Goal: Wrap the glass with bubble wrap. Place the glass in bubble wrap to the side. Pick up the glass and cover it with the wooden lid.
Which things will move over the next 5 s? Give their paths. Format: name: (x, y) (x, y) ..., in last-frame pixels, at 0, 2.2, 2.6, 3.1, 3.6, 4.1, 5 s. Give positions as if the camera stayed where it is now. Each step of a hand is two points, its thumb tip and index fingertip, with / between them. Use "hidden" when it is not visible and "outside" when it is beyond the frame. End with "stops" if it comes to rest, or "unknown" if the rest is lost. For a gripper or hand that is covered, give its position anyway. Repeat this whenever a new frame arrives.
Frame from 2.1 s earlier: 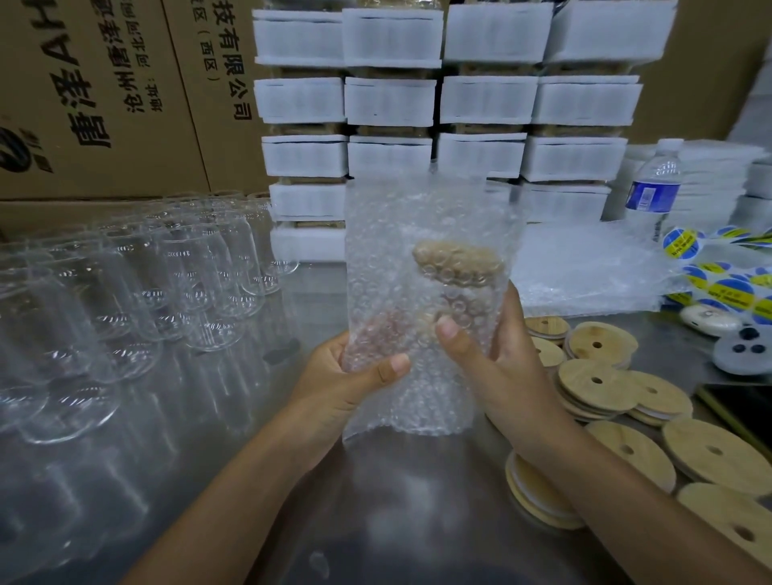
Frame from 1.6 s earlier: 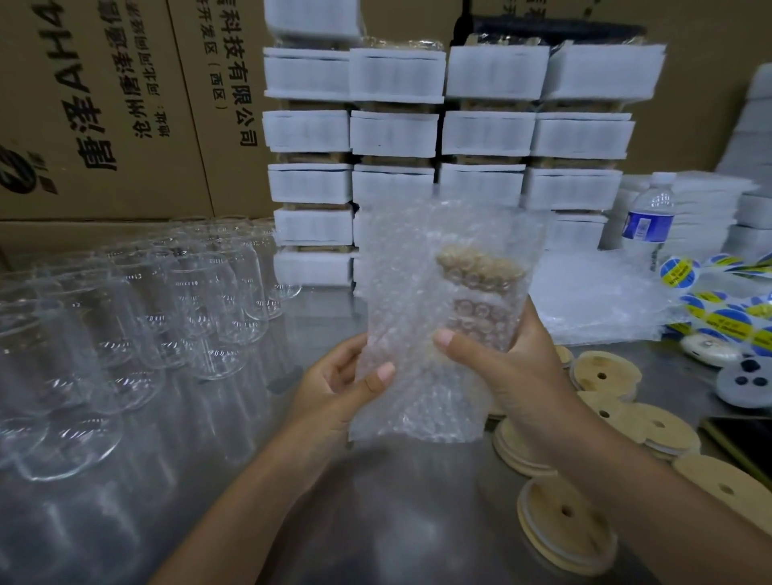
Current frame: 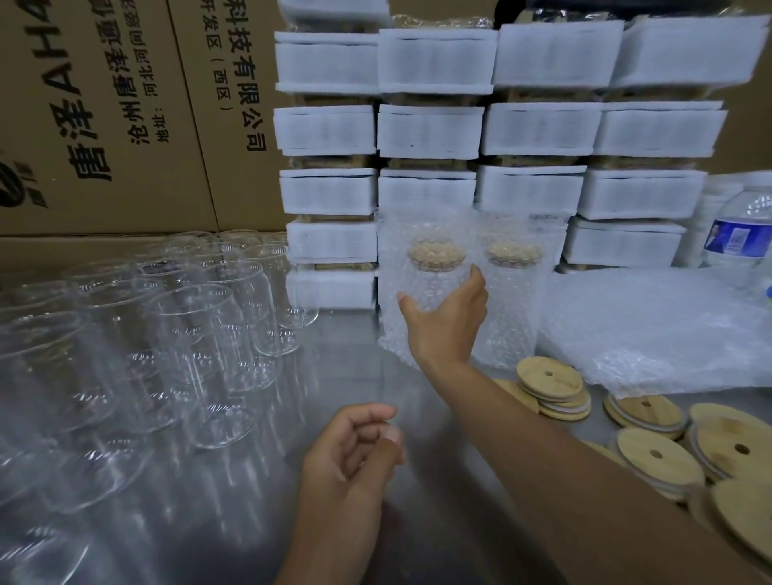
clear glass: (205, 365) (215, 366) (440, 339) (537, 466) (501, 462) (495, 459) (512, 484)
round wooden lid: hidden (580, 487) (582, 485) (584, 483) (587, 481) (732, 389) (710, 484)
right hand: (402, 288)/(472, 262) (158, 388)/(256, 342) (415, 433)/(464, 286) outside/(515, 433) (557, 496)/(577, 436) (688, 385)/(678, 321) (671, 472)/(619, 381)

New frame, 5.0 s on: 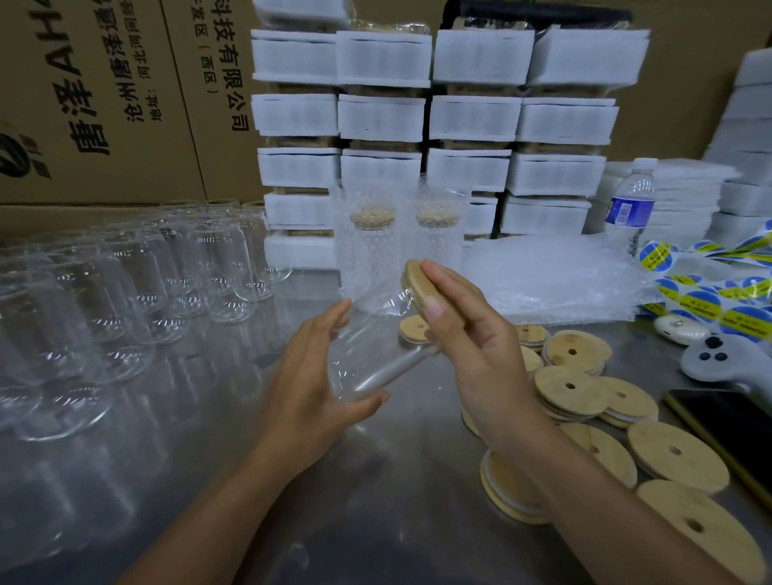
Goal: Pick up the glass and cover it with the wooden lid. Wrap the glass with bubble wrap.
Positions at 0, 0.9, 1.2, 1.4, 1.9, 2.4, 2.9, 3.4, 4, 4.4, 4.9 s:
clear glass: (378, 340) (298, 306) (304, 308) (302, 305) (295, 309) (301, 305) (270, 294) (319, 283) (493, 308) (505, 309) (509, 289)
round wooden lid: (422, 293) (282, 229) (292, 228) (291, 228) (283, 231) (288, 227) (247, 214) (316, 208) (514, 238) (553, 248) (574, 242)
bubble wrap pouch: hidden (550, 274) (550, 274) (547, 273) (549, 276) (525, 265) (403, 299) (366, 397) (358, 393) (319, 411) (322, 392)
left hand: (391, 398)/(358, 302) (337, 336)/(286, 293) (340, 339)/(292, 295) (337, 336)/(288, 293) (331, 337)/(281, 292) (332, 333)/(285, 292) (315, 314)/(262, 284) (381, 335)/(305, 270) (425, 406)/(420, 357) (407, 416)/(394, 414) (373, 366)/(380, 376)
right hand: (422, 299)/(417, 264) (513, 276)/(528, 258) (514, 300)/(527, 280) (517, 291)/(519, 290) (524, 277)/(539, 280) (565, 209)/(556, 224) (399, 302)/(419, 318) (379, 357)/(390, 319) (442, 307)/(499, 265) (475, 298)/(538, 273) (492, 288)/(518, 271)

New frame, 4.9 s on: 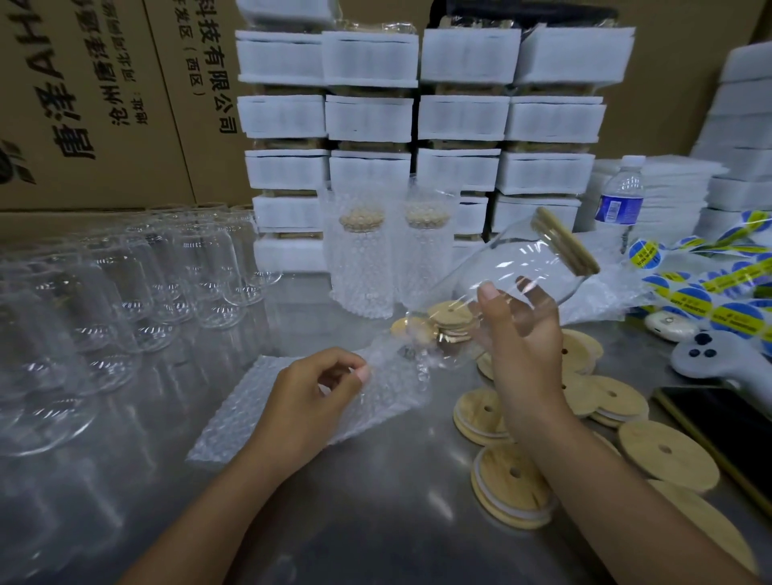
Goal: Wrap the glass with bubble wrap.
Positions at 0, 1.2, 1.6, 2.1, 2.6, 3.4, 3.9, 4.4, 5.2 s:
clear glass: (501, 289) (381, 337) (340, 327) (354, 333) (388, 338) (410, 344) (401, 351) (387, 346) (356, 300)
round wooden lid: (564, 241) (403, 291) (332, 267) (348, 261) (387, 268) (419, 276) (419, 288) (404, 276) (361, 241)
bubble wrap pouch: (314, 398) (355, 364) (347, 374) (353, 360) (377, 343) (396, 332) (393, 325) (385, 324) (345, 289)
left hand: (365, 370)/(372, 381) (416, 390)/(354, 298) (357, 333)/(336, 296) (347, 296)/(365, 295) (362, 268)/(364, 245) (429, 403)/(414, 326) (415, 410)/(391, 343) (405, 394)/(375, 324) (333, 341)/(287, 295)
right hand: (484, 290)/(510, 271) (390, 358)/(386, 317) (365, 379)/(396, 279) (353, 357)/(397, 260) (372, 338)/(441, 222) (389, 334)/(471, 237) (413, 218)/(406, 229) (434, 221)/(431, 261) (324, 300)/(370, 260)

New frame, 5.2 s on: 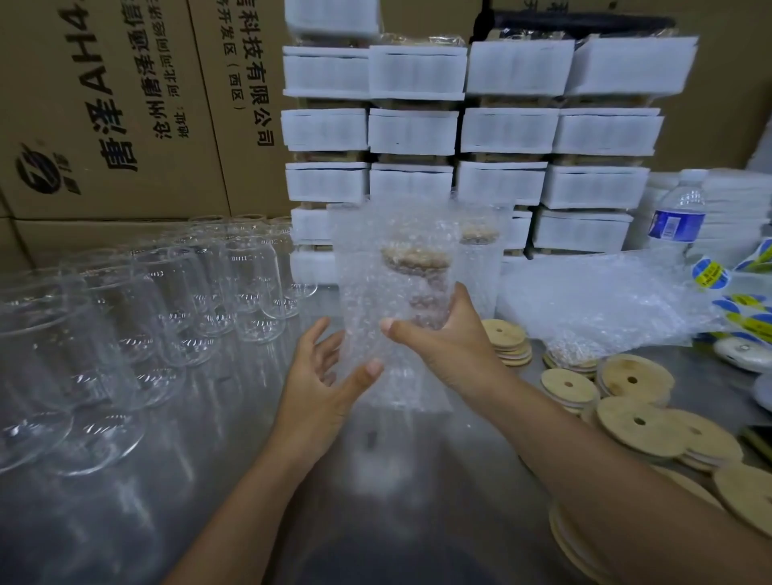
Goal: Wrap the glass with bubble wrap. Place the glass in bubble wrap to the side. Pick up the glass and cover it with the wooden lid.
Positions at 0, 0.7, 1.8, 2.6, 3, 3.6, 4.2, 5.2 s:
clear glass: (410, 320) (403, 295) (397, 286) stops
round wooden lid: (416, 258) (408, 247) (399, 247) stops
bubble wrap pouch: (398, 308) (396, 285) (395, 278) stops
clear glass: (252, 289) (252, 289) (252, 289) (317, 290) (376, 291) (413, 333) (383, 340) (398, 332)
round wooden lid: hidden (477, 352) (477, 352) (477, 352) hidden hidden (455, 350) (479, 256)
left hand: (393, 364)/(338, 312) (367, 347)/(337, 324) unknown
right hand: (380, 319)/(423, 277) (378, 291)/(434, 258) unknown

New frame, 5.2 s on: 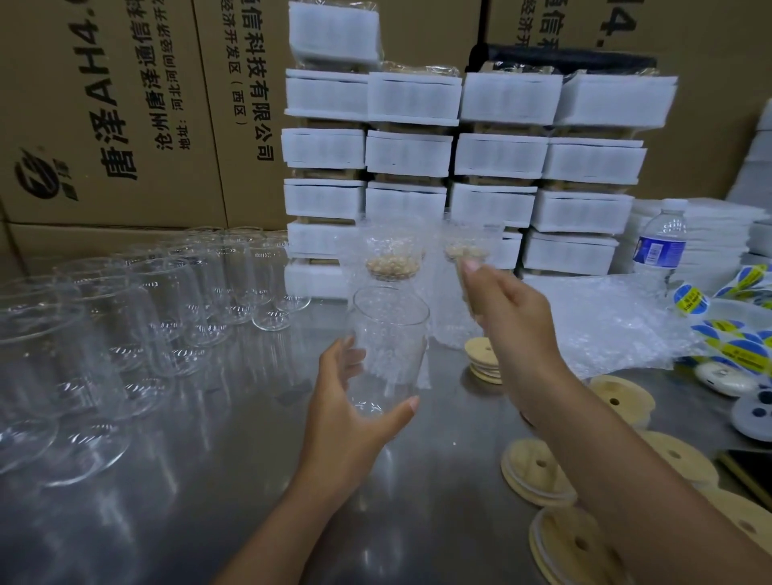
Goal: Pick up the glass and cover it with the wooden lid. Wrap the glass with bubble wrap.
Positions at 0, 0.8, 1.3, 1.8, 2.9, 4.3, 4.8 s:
clear glass: (387, 352) (397, 370) (392, 366) (356, 361) (313, 340) (282, 331) (444, 344)
round wooden lid: (468, 277) (434, 327) (412, 315) (351, 292) (299, 265) (253, 248) (459, 267)
bubble wrap pouch: hidden hidden hidden (577, 320) (452, 403) (384, 448) (410, 486)
left hand: (420, 406)/(367, 339) (428, 424)/(378, 336) (428, 416)/(370, 337) (394, 387)/(338, 333) (360, 356)/(296, 314) (339, 336)/(267, 299) (480, 405)/(417, 309)
right hand: (464, 261)/(456, 267) (413, 327)/(418, 282) (399, 309)/(404, 269) (511, 364)/(561, 331) (386, 410)/(420, 419) (444, 427)/(462, 406) (432, 397)/(460, 308)

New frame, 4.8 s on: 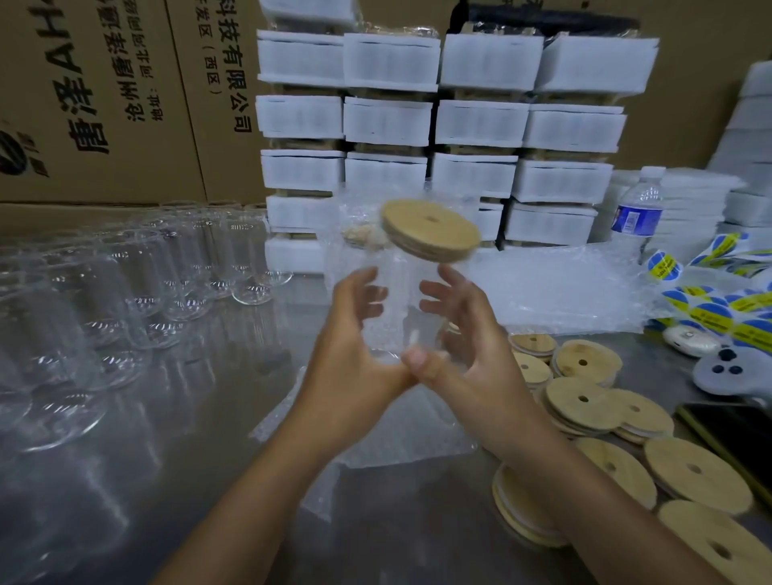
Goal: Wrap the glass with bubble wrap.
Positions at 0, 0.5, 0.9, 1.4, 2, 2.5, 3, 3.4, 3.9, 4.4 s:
clear glass: (410, 302) (482, 320) (482, 312) (491, 311) (488, 306) (398, 331) (366, 344) (394, 367) (453, 336) (435, 312)
round wooden lid: (431, 229) (507, 254) (539, 249) (556, 251) (544, 252) (422, 282) (346, 270) (401, 298) (474, 267) (455, 233)
bubble wrap pouch: (374, 434) (363, 424) (361, 428) (366, 418) (418, 363) (390, 343) (378, 358) (384, 361) (452, 318) (423, 306)
left hand: (446, 360)/(386, 269) (421, 394)/(394, 374) (413, 403)/(396, 404) (406, 375)/(403, 392) (472, 393)/(433, 288) (451, 364)/(362, 269) (356, 291)/(359, 289) (369, 299)/(354, 269) (433, 398)/(426, 351) (395, 346)/(402, 328)
right hand: (394, 349)/(427, 267) (436, 323)/(485, 286) (459, 302)/(503, 278) (475, 297)/(510, 278) (477, 309)/(488, 279) (426, 313)/(409, 294) (368, 388)/(422, 269) (370, 382)/(427, 279) (433, 327)/(491, 264) (441, 319)/(460, 258)

